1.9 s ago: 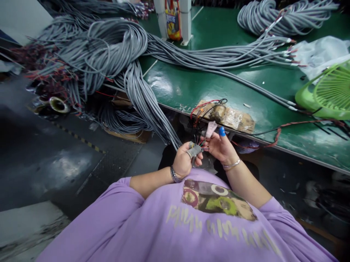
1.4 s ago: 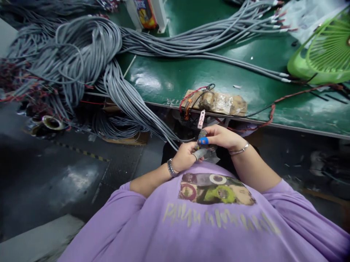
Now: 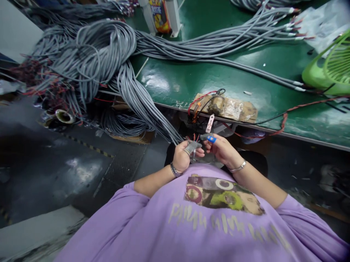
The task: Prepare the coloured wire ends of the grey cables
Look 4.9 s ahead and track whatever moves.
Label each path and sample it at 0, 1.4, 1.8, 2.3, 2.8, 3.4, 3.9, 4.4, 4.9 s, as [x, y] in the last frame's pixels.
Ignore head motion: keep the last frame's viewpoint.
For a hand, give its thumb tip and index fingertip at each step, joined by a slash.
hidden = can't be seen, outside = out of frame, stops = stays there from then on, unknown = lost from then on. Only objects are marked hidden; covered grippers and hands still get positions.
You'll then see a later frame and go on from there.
right hand: [206, 139]/[207, 141] [202, 136]/[202, 140] [199, 141]/[200, 141] [197, 141]/[199, 143] [197, 142]/[200, 143] [197, 149]/[201, 149] [198, 143]/[201, 144] [199, 141]/[201, 141] [217, 124]/[216, 131]

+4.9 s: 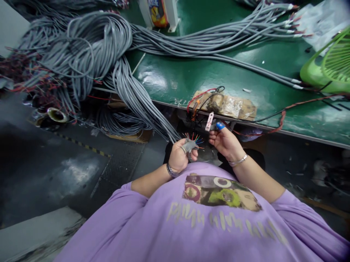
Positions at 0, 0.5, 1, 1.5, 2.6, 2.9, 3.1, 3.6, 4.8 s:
left hand: [195, 142]/[194, 147] [205, 136]/[203, 143] [207, 137]/[204, 143] [205, 140]/[203, 146] [205, 138]/[203, 144] [204, 136]/[203, 142] [204, 135]/[203, 141] [204, 135]/[203, 141] [204, 132]/[202, 138]
right hand: [216, 122]/[215, 129] [218, 113]/[208, 126] [220, 110]/[206, 123] [214, 115]/[207, 123] [221, 112]/[207, 124] [214, 114]/[207, 124] [217, 112]/[207, 124] [217, 111]/[206, 121] [219, 111]/[203, 123]

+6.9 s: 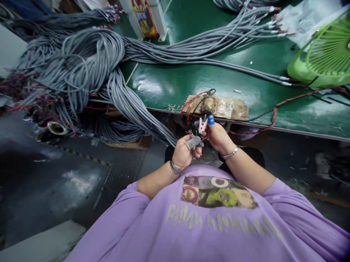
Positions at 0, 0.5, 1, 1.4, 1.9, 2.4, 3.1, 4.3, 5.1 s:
left hand: [200, 137]/[199, 143] [199, 134]/[198, 141] [200, 135]/[199, 141] [199, 142]/[198, 147] [199, 142]/[198, 148] [199, 143]/[200, 150] [200, 138]/[199, 143] [199, 140]/[194, 143] [200, 141]/[194, 147]
right hand: [213, 115]/[202, 130] [214, 111]/[201, 124] [208, 116]/[194, 127] [205, 136]/[204, 140] [207, 137]/[204, 139] [202, 143]/[201, 142] [205, 124]/[203, 130] [206, 119]/[202, 127] [212, 111]/[201, 123]

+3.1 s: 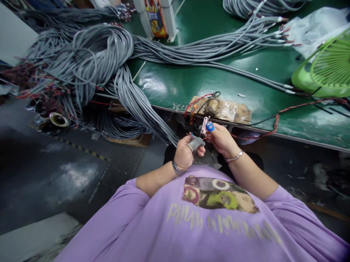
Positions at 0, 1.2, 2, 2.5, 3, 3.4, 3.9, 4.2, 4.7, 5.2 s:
left hand: [202, 138]/[201, 143] [201, 140]/[196, 143] [202, 142]/[195, 146] [191, 136]/[190, 142] [195, 143]/[194, 147] [202, 151]/[199, 144] [186, 93]/[188, 88] [184, 72]/[188, 55] [191, 67]/[190, 58] [190, 66]/[195, 51]
right hand: [208, 124]/[206, 131] [209, 120]/[205, 128] [216, 113]/[204, 124] [217, 125]/[211, 134] [221, 134]/[215, 140] [244, 130]/[239, 130] [248, 106]/[246, 104] [250, 104]/[245, 103] stops

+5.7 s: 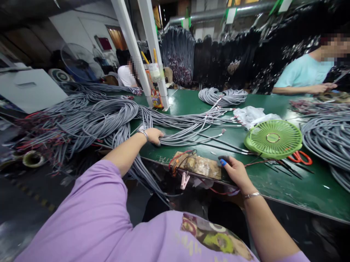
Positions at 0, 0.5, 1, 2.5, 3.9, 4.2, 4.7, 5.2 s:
bunch of grey cables with white sleeves and red wire ends: [168, 140] [184, 141] [182, 145] [61, 224] [145, 199] [150, 198] [172, 208] [164, 208]
left hand: [159, 145]/[159, 141] [186, 145]/[184, 136] [176, 150]/[176, 147] [100, 209]/[106, 201] [154, 219]/[155, 212] [160, 212]/[159, 210] [176, 213]/[170, 210] [165, 215]/[165, 211]
right hand: [221, 161]/[218, 158] [222, 161]/[219, 158] [221, 161]/[218, 158] [222, 162]/[221, 160] [222, 163]/[223, 159] [218, 174]/[217, 168] [181, 218]/[183, 218] [177, 215]/[176, 219]

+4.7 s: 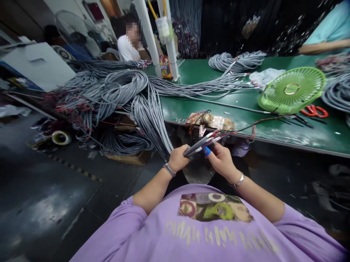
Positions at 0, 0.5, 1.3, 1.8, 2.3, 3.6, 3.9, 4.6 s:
bunch of grey cables with white sleeves and red wire ends: [193, 149] [188, 146] [183, 144] [187, 147] [191, 148] [204, 143] [187, 159] [190, 151]
left hand: [195, 155]/[190, 155] [189, 152]/[186, 153] [190, 153]/[191, 150] [192, 156]/[193, 150] [195, 163]/[194, 147] [80, 178]/[82, 174] [168, 170]/[173, 167] [195, 162]/[199, 142]
right hand: [204, 149]/[205, 151] [202, 144]/[200, 150] [191, 146]/[190, 149] [192, 151]/[190, 149] [191, 152]/[192, 157] [228, 147]/[228, 145] [204, 164]/[205, 166] [188, 155]/[189, 156]

